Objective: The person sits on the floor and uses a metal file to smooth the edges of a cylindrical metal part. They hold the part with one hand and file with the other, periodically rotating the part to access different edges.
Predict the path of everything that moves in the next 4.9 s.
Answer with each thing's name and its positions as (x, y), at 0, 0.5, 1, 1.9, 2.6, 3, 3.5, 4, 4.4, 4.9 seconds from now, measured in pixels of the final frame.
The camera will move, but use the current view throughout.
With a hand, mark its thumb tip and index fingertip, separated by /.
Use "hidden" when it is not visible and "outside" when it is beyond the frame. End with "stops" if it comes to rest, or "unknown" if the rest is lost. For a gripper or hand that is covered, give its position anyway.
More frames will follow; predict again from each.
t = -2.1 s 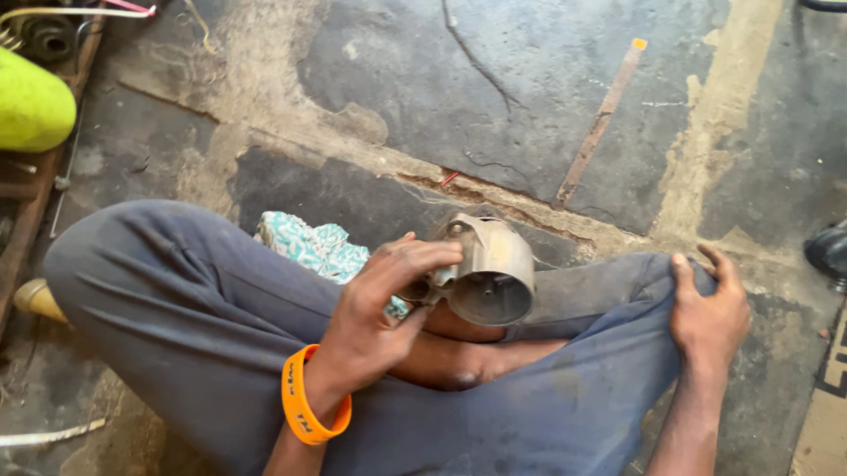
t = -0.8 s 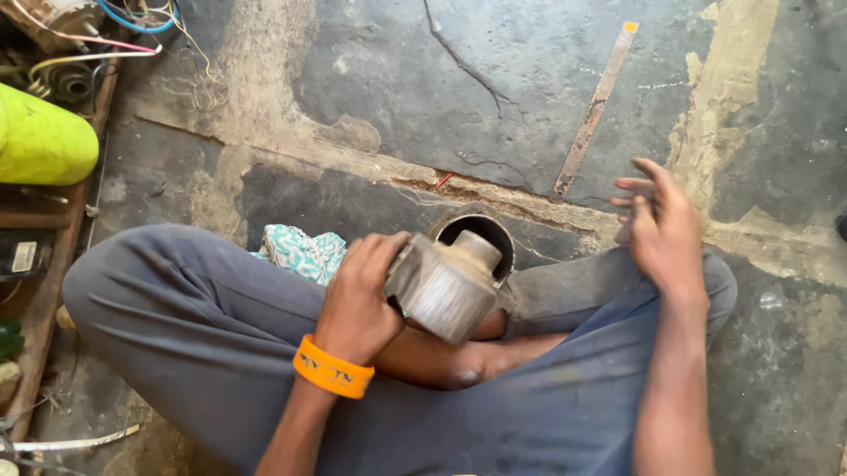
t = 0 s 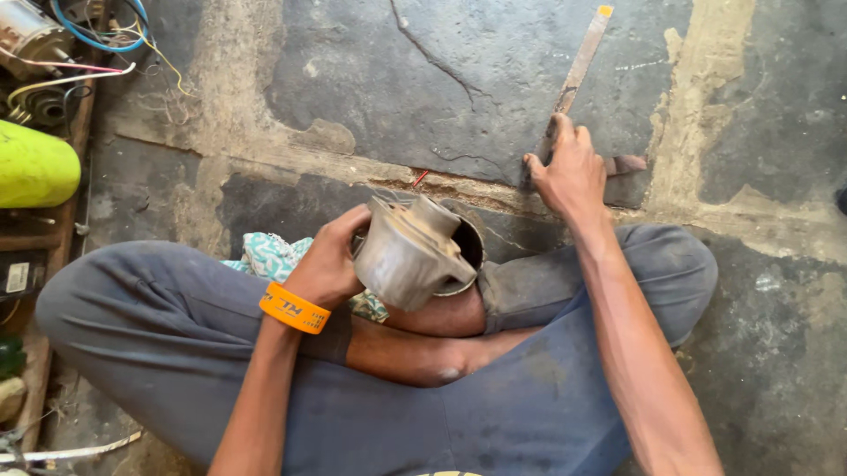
gray cylindrical metal housing: (409, 254) (415, 238) (430, 234) (433, 249) (446, 249) (446, 250) (446, 250) (463, 253) (482, 284) (485, 288)
long flat metal file: (569, 93) (564, 99) (553, 107) (616, 133) (609, 131) (610, 132) (651, 382) (545, 397) (560, 385) (559, 399)
left hand: (387, 264)/(400, 220) (397, 260)/(397, 215) (391, 257)/(403, 201) (382, 242)/(417, 173) (409, 225)/(441, 197) (377, 231)/(416, 145) (407, 318)/(391, 282) (447, 289)/(460, 217) (477, 344)/(470, 236) (476, 336)/(476, 251)
right hand: (521, 153)/(555, 108) (548, 145)/(579, 99) (566, 141)/(581, 87) (640, 129)/(640, 132) (630, 134)/(624, 123) (607, 128)/(619, 115) (826, 294)/(748, 319) (569, 385)/(550, 397) (585, 363)/(564, 343) (589, 366)/(574, 332)

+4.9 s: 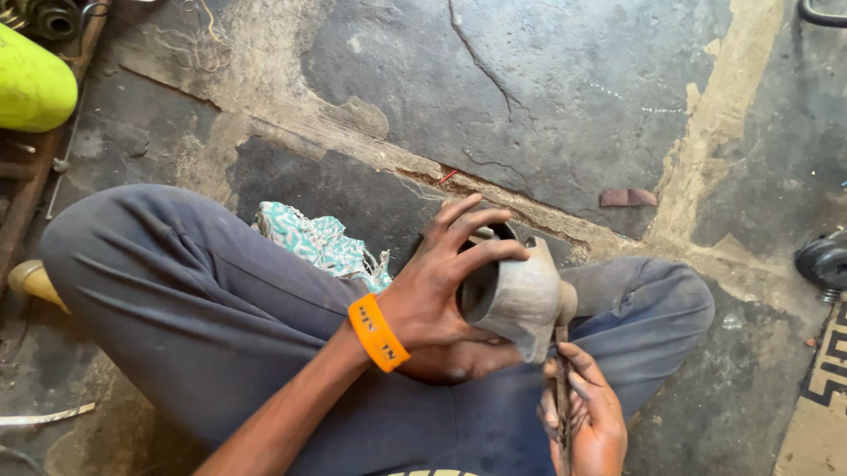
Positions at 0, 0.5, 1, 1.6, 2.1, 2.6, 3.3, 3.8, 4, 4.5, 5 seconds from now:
gray cylindrical metal housing: (516, 294) (506, 288) (504, 280) (516, 275) stops
long flat metal file: (562, 407) (605, 389) (628, 416) (626, 423) (647, 405) (643, 392) (632, 397) (630, 391) (627, 387) (627, 389) (634, 378)
left hand: (499, 339)/(519, 257) (493, 328)/(494, 245) (515, 353)/(489, 232) (546, 330)/(506, 231) (544, 334)/(502, 217) (555, 325)/(501, 230) (546, 327)/(501, 236) stops
right hand: (579, 379)/(566, 347) (608, 399)/(598, 369) (621, 437)/(621, 402) (626, 412)/(613, 382) (590, 357)/(603, 339) (587, 344)/(597, 337) (581, 354)/(585, 334) (576, 339)/(578, 321) stops

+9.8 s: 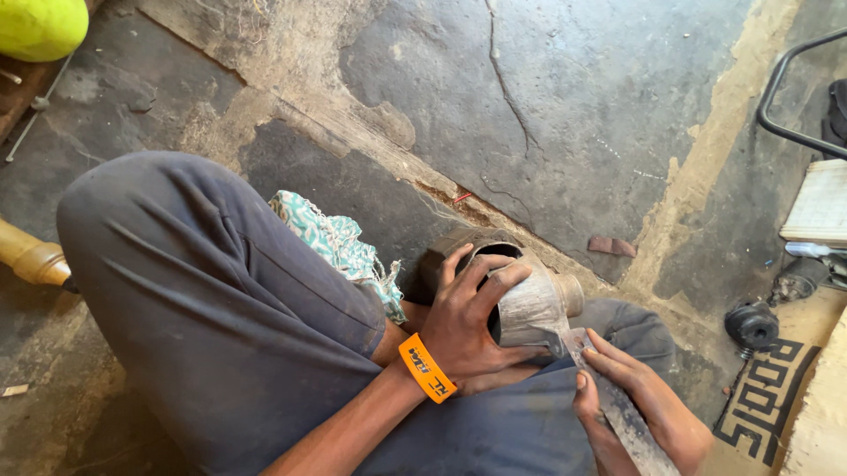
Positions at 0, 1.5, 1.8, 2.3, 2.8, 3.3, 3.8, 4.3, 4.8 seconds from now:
long flat metal file: (623, 416) (619, 403) (625, 403) (619, 396) (618, 397) (618, 398) (629, 392) (641, 391) (642, 385)
right hand: (581, 378)/(591, 352) (582, 357)/(588, 336) (583, 353)/(589, 337) (580, 348)/(587, 330) (578, 353)/(588, 332) (576, 351)/(585, 330) (570, 338)/(583, 316) (567, 319)/(580, 298) (569, 323)/(581, 301)

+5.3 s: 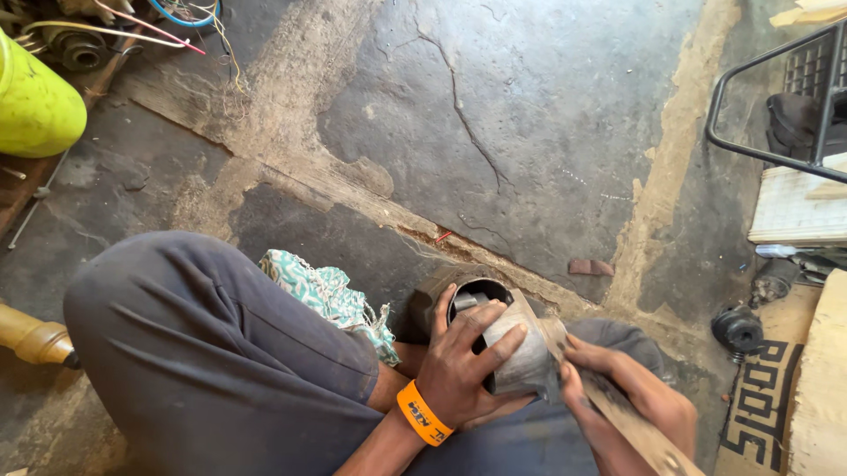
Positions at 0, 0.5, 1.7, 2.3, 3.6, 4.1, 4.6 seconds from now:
gray cylindrical metal housing: (519, 348) (516, 348) (503, 335) (502, 332) (506, 334) stops
long flat metal file: (626, 418) (615, 425) (551, 377) (552, 369) (602, 425) (602, 423) (605, 415)
left hand: (533, 402)/(521, 328) (531, 402)/(516, 329) (523, 366)/(500, 296) (527, 360)/(502, 283) (518, 379)/(505, 305) stops
right hand: (566, 373)/(571, 350) (559, 380)/(566, 357) (526, 358)/(531, 338) (529, 345)/(532, 331) (546, 368)/(558, 349) (547, 367)/(560, 344) (548, 360)/(559, 336)

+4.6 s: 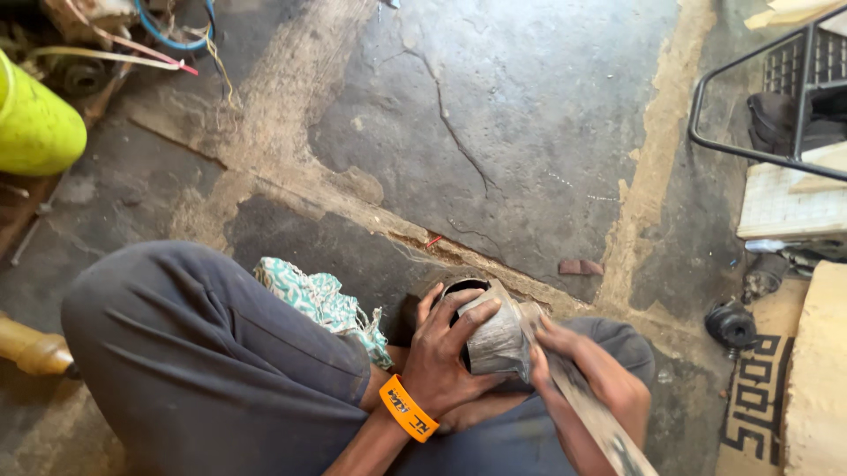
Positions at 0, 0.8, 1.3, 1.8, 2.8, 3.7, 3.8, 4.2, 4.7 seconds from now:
gray cylindrical metal housing: (500, 332) (503, 333) (502, 332) (497, 334) (496, 335) (493, 335) (495, 333) (489, 321) (487, 319)
long flat metal file: (590, 406) (595, 425) (592, 417) (584, 417) (589, 420) (580, 405) (573, 383) (556, 347) (554, 343)
left hand: (514, 375)/(497, 306) (512, 374)/(498, 304) (508, 374)/(496, 303) (507, 378)/(493, 305) (505, 378)/(496, 305) (502, 373)/(490, 302) (503, 370)/(489, 299) (496, 345)/(479, 288) (499, 346)/(477, 285)
right hand: (535, 354)/(544, 331) (539, 379)/(547, 356) (550, 374)/(556, 353) (544, 371)/(550, 353) (535, 359)/(546, 340) (537, 354)/(544, 334) (537, 343)/(549, 318) (543, 329)/(547, 312) (556, 324)/(550, 297)

